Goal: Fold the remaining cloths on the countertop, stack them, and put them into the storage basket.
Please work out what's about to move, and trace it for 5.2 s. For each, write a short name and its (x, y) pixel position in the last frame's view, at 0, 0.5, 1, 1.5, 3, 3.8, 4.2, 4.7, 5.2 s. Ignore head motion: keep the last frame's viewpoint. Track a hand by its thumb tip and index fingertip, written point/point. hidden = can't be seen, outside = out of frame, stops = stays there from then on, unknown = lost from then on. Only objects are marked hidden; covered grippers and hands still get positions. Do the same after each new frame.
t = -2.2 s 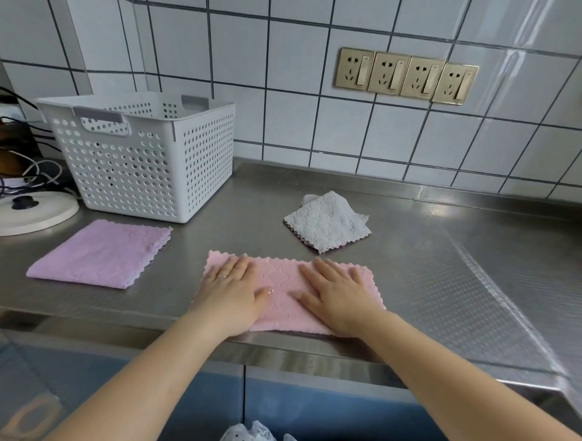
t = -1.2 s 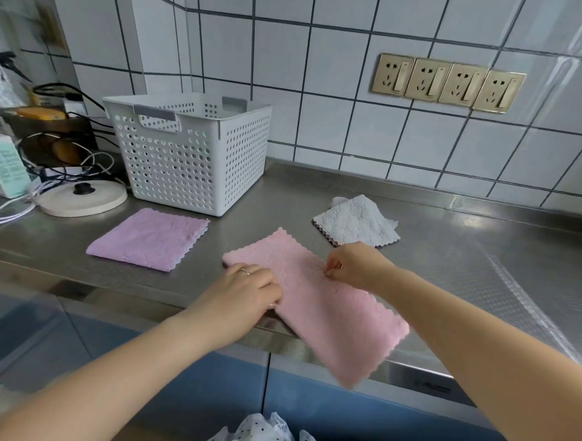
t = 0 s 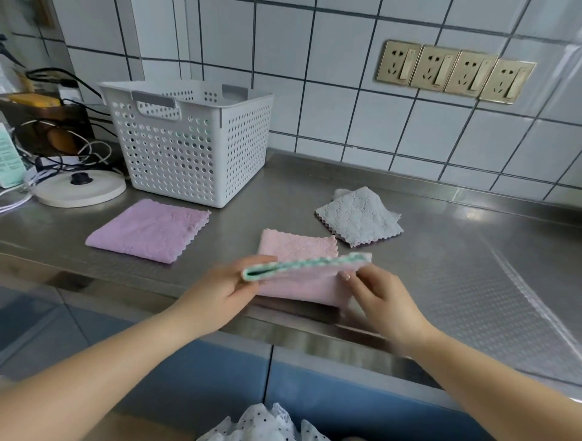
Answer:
pink cloth with green underside: (302, 271) (299, 262) (299, 260) (299, 262) (264, 236) (147, 219) (148, 225) (145, 222) (174, 224)
left hand: (264, 279)/(282, 261) (274, 246)/(285, 234) (277, 241)/(280, 225) (295, 247)/(296, 227) (234, 225)/(237, 201) (122, 214)/(129, 193) (141, 190)/(154, 178) (161, 216)/(148, 194) (234, 209)/(235, 205)
right hand: (341, 271)/(348, 293) (329, 249)/(336, 260) (337, 244)/(338, 256) (305, 243)/(304, 228) (297, 251)/(292, 229) (180, 228)/(181, 217) (167, 202)/(162, 186) (161, 221)/(191, 205) (296, 229)/(300, 217)

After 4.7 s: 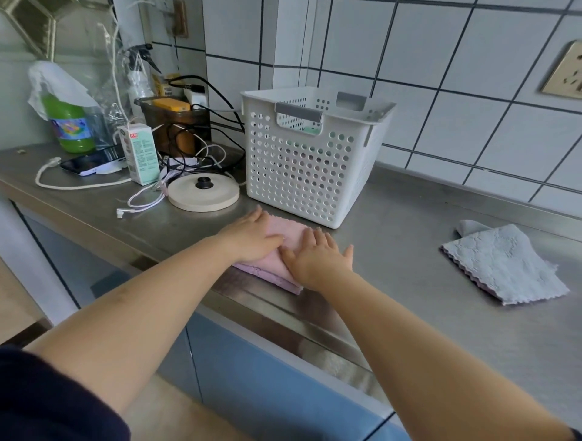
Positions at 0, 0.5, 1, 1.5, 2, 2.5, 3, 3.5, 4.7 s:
pink cloth with green underside: (280, 247) (337, 265) stops
purple and grey two-sided cloth: (504, 263) (504, 263) (506, 259) (525, 260) (578, 227) outside (541, 322) (550, 375) (524, 338)
left hand: (282, 235)/(267, 208) (368, 242)/(364, 235) (492, 281)/(477, 266) (498, 232)/(499, 203) (536, 114)/(543, 119) (559, 68)/outside (464, 314)/(465, 317) (475, 324)/(481, 327) (466, 266)/(466, 249)
right hand: (285, 242)/(309, 225) (433, 273)/(435, 257) (512, 282)/(516, 293) outside outside outside outside outside outside

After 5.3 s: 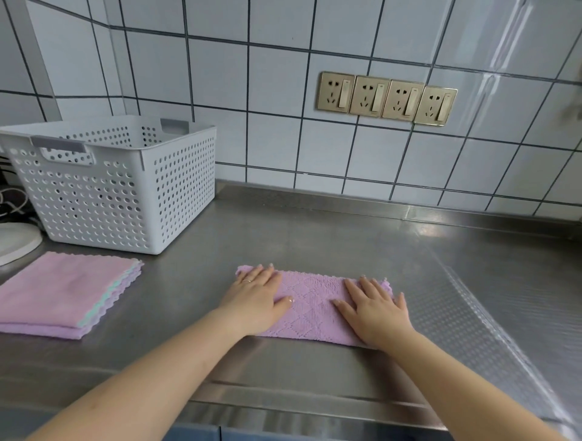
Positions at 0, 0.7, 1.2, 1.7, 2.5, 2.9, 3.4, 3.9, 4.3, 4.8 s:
purple and grey two-sided cloth: (315, 306) (311, 305) (297, 344) (298, 367) (298, 305) (299, 308) (292, 310) (294, 310) (295, 311) (186, 278)
left hand: (289, 294)/(279, 266) (301, 348)/(306, 347) (240, 329)/(250, 334) (227, 410)/(278, 360) (269, 295)/(253, 249) (272, 298)/(271, 285) (281, 295)/(283, 279) (281, 302)/(275, 275) (254, 300)/(262, 289) (145, 275)/(156, 244)
right hand: (336, 297)/(346, 278) (330, 284)/(318, 287) (340, 331)/(323, 330) outside/(319, 361) (328, 291)/(341, 311) (330, 296)/(336, 310) (291, 293)/(287, 286) (296, 300)/(310, 279) (319, 316)/(324, 290) (220, 286)/(230, 258)

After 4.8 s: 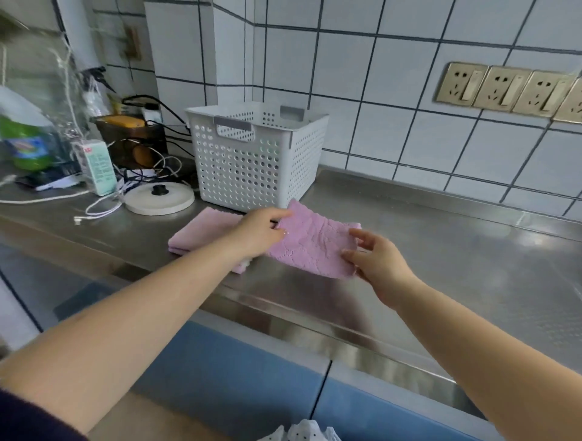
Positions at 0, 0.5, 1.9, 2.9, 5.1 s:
pink cloth with green underside: (202, 231) (202, 231) (206, 251) (360, 234) (261, 133)
lilac cloth: (180, 252) (180, 252) (203, 260) (358, 243) (260, 144)
purple and grey two-sided cloth: (314, 241) (219, 220) (219, 228) (362, 213) (272, 131)
left hand: (283, 233)/(290, 210) (192, 212)/(201, 192) (205, 210)/(193, 208) (337, 208)/(344, 205) (265, 122)/(263, 125)
right hand: (342, 252)/(347, 231) (242, 226)/(253, 210) (251, 217)/(259, 222) (381, 214)/(379, 216) unknown

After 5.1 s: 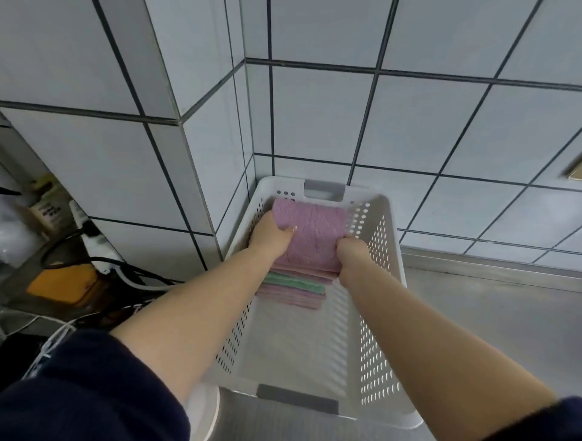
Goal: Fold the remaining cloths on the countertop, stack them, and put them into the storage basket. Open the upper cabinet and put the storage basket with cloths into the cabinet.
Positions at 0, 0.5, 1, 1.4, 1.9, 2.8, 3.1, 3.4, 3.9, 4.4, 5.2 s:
pink cloth with green underside: (305, 271) (305, 273) (304, 280) (304, 276) (301, 309) outside hidden hidden hidden hidden hidden
purple and grey two-sided cloth: (309, 235) (306, 233) (305, 242) (303, 239) (295, 244) (295, 244) hidden hidden hidden hidden hidden
left hand: (297, 224)/(289, 218) (307, 226)/(300, 200) (303, 241)/(294, 218) (302, 242)/(294, 232) (333, 258)/(341, 241) unknown

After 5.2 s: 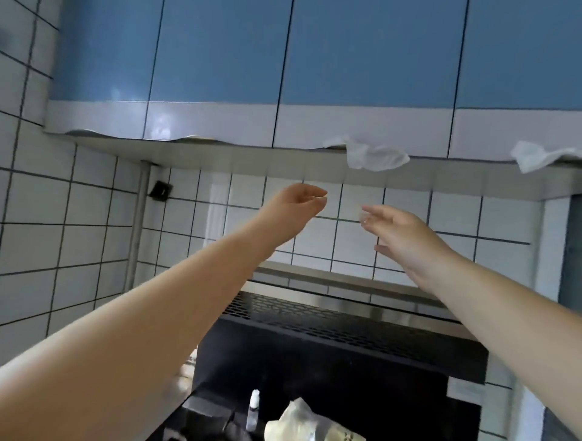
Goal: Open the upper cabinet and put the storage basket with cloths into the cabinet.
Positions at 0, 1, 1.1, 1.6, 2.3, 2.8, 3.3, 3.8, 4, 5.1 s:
blue cabinet door: (371, 68) (386, 46) (390, 41) (401, 20) outside outside (227, 25) (227, 25) (227, 25) hidden
left hand: (326, 197)/(328, 193) (371, 156)/(364, 141) (369, 150)/(364, 138) (357, 122)/(343, 118) (248, 100)/(246, 101) (226, 99)/(227, 99) (236, 118)/(221, 96) (253, 237)/(232, 201) (268, 343)/(241, 299) unknown
right hand: (359, 213)/(357, 200) (377, 173)/(381, 144) (378, 174)/(379, 145) (352, 162)/(357, 131) (242, 137)/(255, 97) (214, 137)/(232, 98) (248, 146)/(271, 108) (288, 257)/(304, 218) (310, 352)/(316, 295) unknown

